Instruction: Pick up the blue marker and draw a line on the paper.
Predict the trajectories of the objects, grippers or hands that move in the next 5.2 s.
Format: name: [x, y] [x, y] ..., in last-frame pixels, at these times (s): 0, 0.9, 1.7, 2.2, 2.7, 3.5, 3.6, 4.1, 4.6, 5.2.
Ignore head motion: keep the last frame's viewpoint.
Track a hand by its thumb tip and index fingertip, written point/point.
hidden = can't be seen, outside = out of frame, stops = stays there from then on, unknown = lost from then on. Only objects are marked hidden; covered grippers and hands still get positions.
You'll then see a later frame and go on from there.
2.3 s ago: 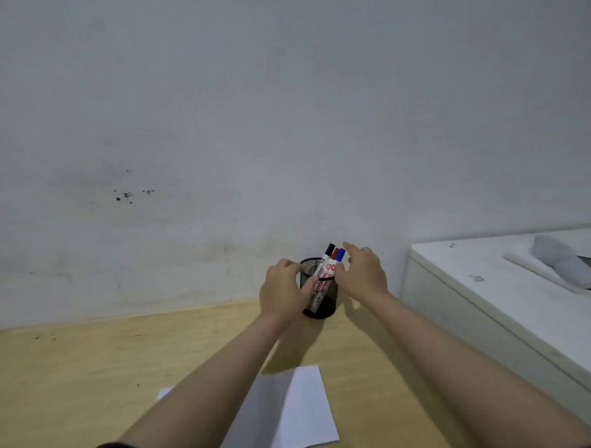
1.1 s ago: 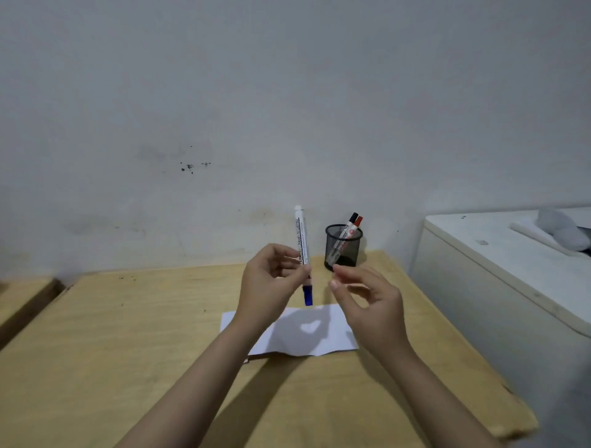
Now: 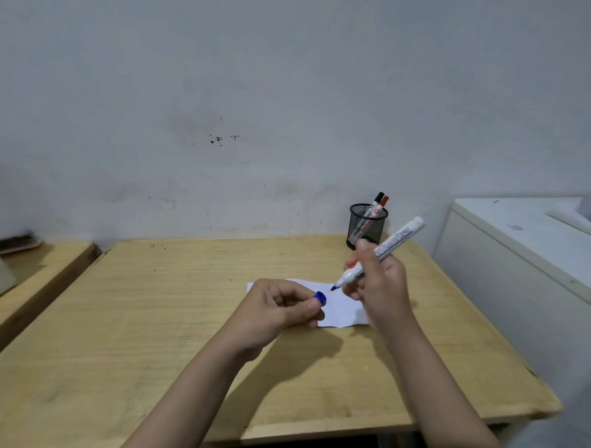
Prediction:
blue marker: [380, 253] [344, 240] [282, 265] [277, 267] [275, 267] [306, 254] [310, 247] [336, 253] [362, 265] [361, 248]
blue marker cap: [319, 298] [255, 269] [253, 267] [253, 267] [253, 267] [253, 267] [253, 267] [280, 255] [294, 255] [312, 254]
left hand: [320, 308]/[322, 309] [257, 268]/[245, 255] [258, 299]/[246, 283] [256, 298]/[248, 285] [256, 296]/[248, 284] [255, 297]/[251, 268] [258, 278]/[257, 252] [276, 254]/[277, 252] [289, 255]/[292, 250] [308, 258]/[310, 251]
right hand: [356, 240]/[351, 267] [316, 236]/[325, 260] [258, 262]/[268, 269] [256, 270]/[266, 273] [255, 271]/[265, 274] [285, 239]/[294, 252] [290, 230]/[298, 245] [308, 244]/[319, 247] [337, 249]/[346, 261] [346, 246]/[338, 243]

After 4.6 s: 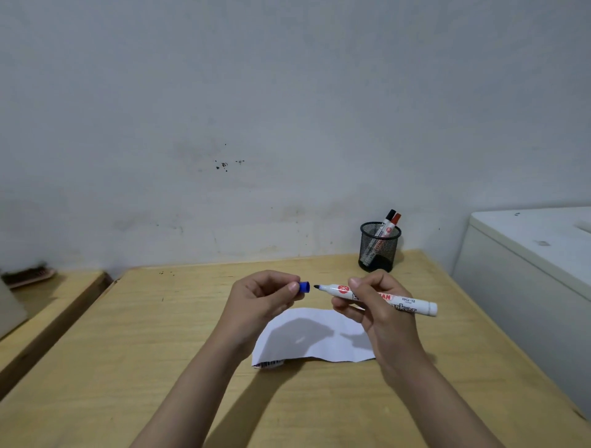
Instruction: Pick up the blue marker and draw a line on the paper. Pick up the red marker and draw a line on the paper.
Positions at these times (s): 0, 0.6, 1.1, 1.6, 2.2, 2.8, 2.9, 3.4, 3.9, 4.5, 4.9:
blue marker: [377, 298] [373, 282] [351, 259] [415, 210] [391, 237] [385, 239] stops
blue marker cap: [303, 287] [321, 288] [320, 264] [428, 183] [402, 220] stops
red marker: [383, 237] [383, 237] [383, 237] [383, 237] [383, 237] [387, 220] [387, 214] [351, 234] [370, 263] [379, 261] [395, 254]
red marker cap: [396, 218] [396, 218] [396, 218] [396, 218] [396, 218] [399, 196] [404, 193] [336, 277] [314, 288] [328, 296] [265, 284]
left hand: [297, 287]/[300, 282] [317, 292]/[319, 286] [317, 266]/[321, 263] [377, 221]/[363, 209] [386, 228]/[374, 226] [384, 226]/[370, 223] [376, 214]/[372, 217] [354, 245]/[337, 240] [321, 296]/[319, 287] [327, 299]/[333, 303] [269, 290]/[267, 285]
right hand: [349, 280]/[359, 294] [357, 283]/[349, 276] [335, 261]/[337, 275] [408, 206]/[434, 165] [388, 228]/[400, 215] [391, 198]/[395, 198] [397, 195]/[401, 192] [383, 265]/[389, 237] [367, 244]/[355, 259] [341, 266]/[336, 283] [362, 251]/[354, 268]

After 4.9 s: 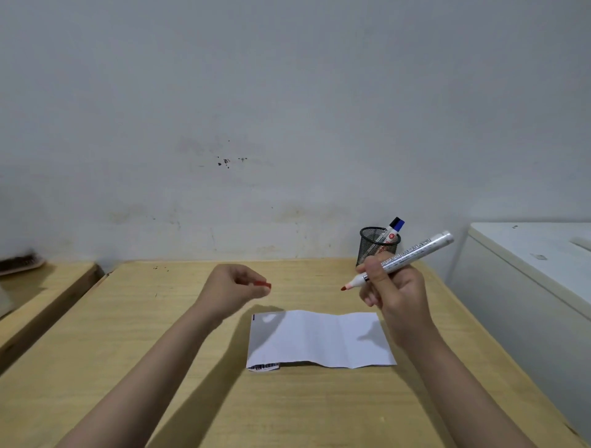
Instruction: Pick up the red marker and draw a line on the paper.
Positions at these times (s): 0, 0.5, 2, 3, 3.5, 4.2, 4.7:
red marker: [399, 261] [357, 280] [286, 302] [310, 285] [343, 300] [360, 296] [336, 275]
red marker cap: [263, 285] [252, 297] [251, 295] [267, 289] [278, 284] [302, 292] [310, 273]
left hand: [267, 291]/[265, 286] [250, 303]/[253, 278] [257, 330]/[256, 314] [262, 294]/[267, 290] [272, 286]/[274, 281] [301, 293]/[301, 290] [309, 273]/[311, 272]
right hand: [366, 257]/[357, 274] [329, 283]/[328, 297] [259, 301]/[269, 313] [289, 271]/[281, 275] [311, 300]/[314, 294] [317, 306]/[328, 292] [327, 288]/[338, 270]

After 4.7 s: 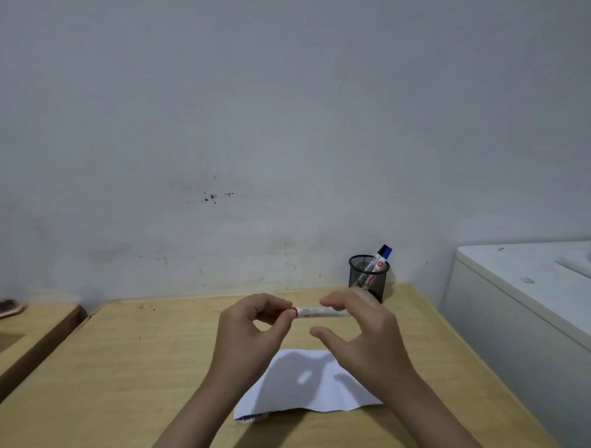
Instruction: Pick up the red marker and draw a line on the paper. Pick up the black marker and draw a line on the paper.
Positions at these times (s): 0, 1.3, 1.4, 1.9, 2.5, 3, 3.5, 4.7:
red marker: [321, 312] [377, 274] stops
red marker cap: [294, 312] hidden hidden [388, 254] stops
black marker: [368, 270] [369, 264] [368, 263] [353, 259] [332, 396] [351, 402] [346, 385] [329, 314]
black marker cap: [382, 249] [382, 246] [379, 244] [354, 279] [327, 350] [291, 446] [288, 428] [238, 334]
left hand: [293, 312]/[295, 311] [366, 264]/[355, 261] [367, 264]/[356, 262] [350, 258]/[354, 258] [312, 446]/[307, 431] outside/[301, 443] [287, 432]/[285, 447] [234, 353]/[228, 340]
right hand: [312, 327]/[322, 308] [376, 243]/[384, 245] [374, 243]/[379, 245] [356, 274]/[351, 265] [318, 402]/[311, 410] [322, 413]/[311, 423] [310, 399]/[307, 407] [294, 312]/[302, 328]

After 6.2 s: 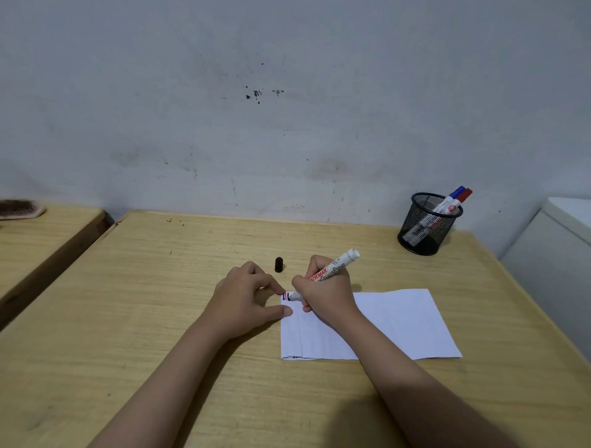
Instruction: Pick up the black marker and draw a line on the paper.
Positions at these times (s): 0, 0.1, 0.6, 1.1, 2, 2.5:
black marker: [324, 274] [328, 274] [362, 258] [442, 292] [495, 306] [419, 258]
black marker cap: [279, 264] [279, 264] [278, 263] [329, 264] [396, 287] [370, 248]
left hand: [291, 310]/[286, 291] [292, 310]/[285, 291] [285, 267]/[290, 252] [323, 270]/[324, 257] [398, 293]/[403, 275] [379, 245]/[385, 241]
right hand: [298, 280]/[311, 284] [302, 276]/[316, 282] [332, 237]/[339, 245] [402, 289]/[412, 280] [434, 303]/[440, 284] [409, 268]/[433, 254]

